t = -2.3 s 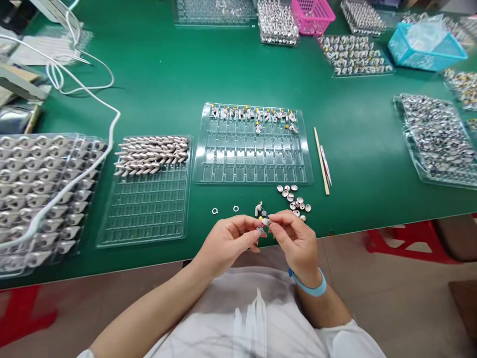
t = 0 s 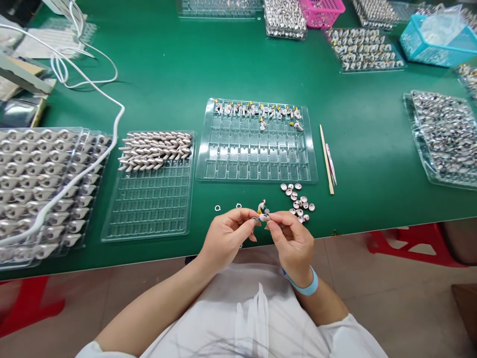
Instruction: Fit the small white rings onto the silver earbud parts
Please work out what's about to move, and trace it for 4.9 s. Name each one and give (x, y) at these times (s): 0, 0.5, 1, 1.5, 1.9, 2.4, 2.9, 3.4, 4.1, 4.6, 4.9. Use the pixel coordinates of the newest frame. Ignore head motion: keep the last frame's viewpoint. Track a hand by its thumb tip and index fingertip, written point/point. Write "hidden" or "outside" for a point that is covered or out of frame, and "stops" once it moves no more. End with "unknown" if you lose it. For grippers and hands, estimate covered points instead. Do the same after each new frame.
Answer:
silver earbud part with yellow tab: (262, 218) (261, 220) (274, 226) (269, 232) (269, 231) (263, 223) (265, 228) (266, 236) (262, 232) stops
left hand: (258, 222)/(260, 221) (257, 224)/(259, 224) (264, 230)/(268, 225) (266, 238)/(272, 225) (266, 235)/(273, 224) (259, 227)/(264, 220) (261, 233)/(270, 225) (265, 231)/(267, 228) (264, 234)/(268, 231) (263, 230)/(267, 223) (263, 231)/(269, 220)
right hand: (272, 226)/(270, 220) (272, 227)/(268, 221) (284, 225)/(281, 221) (276, 227)/(274, 225) (272, 229)/(272, 228) (270, 238)/(273, 223) (273, 229)/(274, 229) (273, 233)/(272, 235) (269, 231)/(269, 235) (271, 231)/(269, 235) (272, 228)/(271, 233)

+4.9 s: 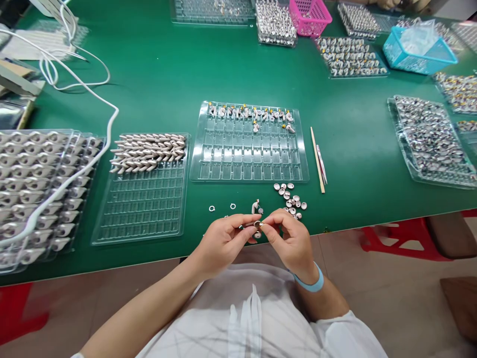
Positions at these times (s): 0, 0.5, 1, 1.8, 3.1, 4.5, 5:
left hand: (257, 229)/(263, 218) (256, 229)/(262, 221) (254, 233)/(267, 226) (251, 229)/(260, 226) (251, 217)/(256, 215) (256, 230)/(266, 227) (257, 231)/(256, 235)
right hand: (265, 225)/(264, 230) (265, 228)/(265, 234) (261, 230)/(264, 230) (259, 228)/(260, 231) (253, 235)/(256, 228) (263, 229)/(259, 222) (263, 233)/(259, 225)

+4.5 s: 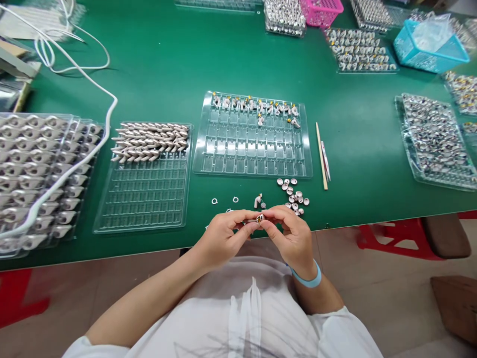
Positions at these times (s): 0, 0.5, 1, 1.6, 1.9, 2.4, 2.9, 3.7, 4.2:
left hand: (259, 224)/(269, 221) (260, 224)/(259, 229) (261, 224)/(256, 232) (261, 221)/(252, 231) (263, 220)/(254, 232) (258, 226)/(267, 221) (253, 227)/(264, 226) (248, 228)/(261, 227) (248, 228)/(261, 229)

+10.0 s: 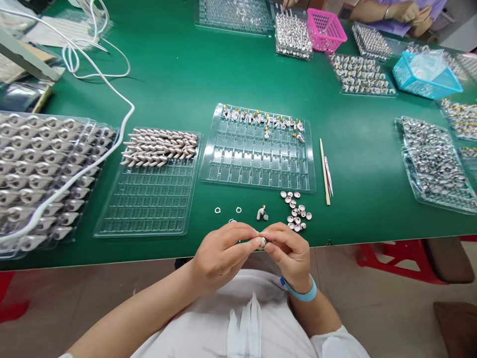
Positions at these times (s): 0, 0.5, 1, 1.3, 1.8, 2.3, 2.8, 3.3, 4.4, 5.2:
silver earbud part with yellow tab: (262, 242) (261, 241) (260, 242) (260, 243) (260, 243) (259, 239) (257, 235) (258, 238) (257, 233) (256, 234)
left hand: (251, 245)/(264, 244) (251, 245)/(262, 243) (251, 245)/(262, 245) (250, 245)/(262, 245) (249, 246)/(260, 245) (248, 242)/(262, 236) (250, 238)/(262, 236) (249, 242)/(260, 242) (248, 238)/(263, 232) (250, 236)/(261, 231)

